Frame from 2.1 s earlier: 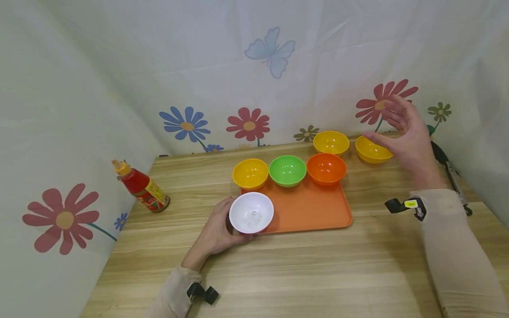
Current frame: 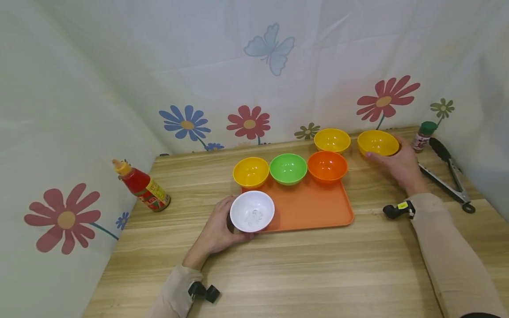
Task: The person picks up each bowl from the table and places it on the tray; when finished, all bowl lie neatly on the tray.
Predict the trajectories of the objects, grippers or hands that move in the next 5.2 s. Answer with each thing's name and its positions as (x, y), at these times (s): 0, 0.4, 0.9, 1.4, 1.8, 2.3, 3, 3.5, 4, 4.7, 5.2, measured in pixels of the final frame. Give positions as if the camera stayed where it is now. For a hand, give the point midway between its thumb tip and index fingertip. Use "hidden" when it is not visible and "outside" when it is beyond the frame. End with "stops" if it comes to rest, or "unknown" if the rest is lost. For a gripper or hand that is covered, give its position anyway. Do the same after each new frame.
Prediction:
yellow plastic bowl: (378, 145) (383, 135) (378, 123) (365, 119) (350, 127) (325, 159) (301, 196) (298, 204) stops
right hand: (374, 143) (378, 134) (373, 122) (359, 119) (346, 128) (322, 158) (299, 194) (295, 202) (295, 203) (307, 182) (334, 149)

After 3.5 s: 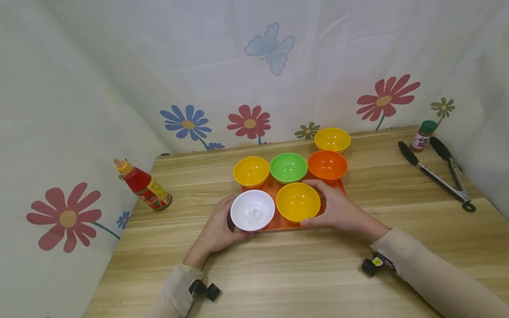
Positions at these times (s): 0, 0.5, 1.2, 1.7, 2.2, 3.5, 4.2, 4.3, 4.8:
right hand: (295, 201) (295, 201) (307, 181) (334, 148) (355, 134) (359, 133) (349, 139) (347, 139) (339, 139)

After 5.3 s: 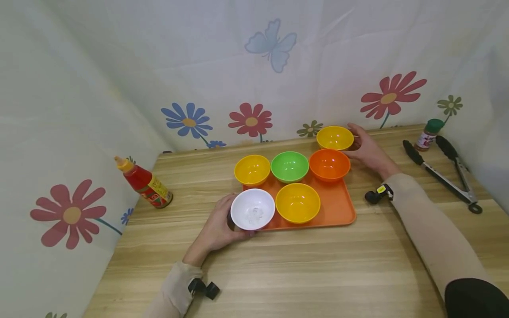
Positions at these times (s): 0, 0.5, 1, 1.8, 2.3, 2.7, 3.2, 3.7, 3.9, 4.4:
yellow plastic bowl: (335, 139) (336, 139) (344, 134) (356, 123) (361, 133) (358, 153) (351, 180) (343, 197) (343, 198) (342, 202)
right hand: (336, 137) (335, 139) (340, 133) (352, 124) (357, 135) (357, 155) (349, 179) (340, 195) (340, 196) (340, 200)

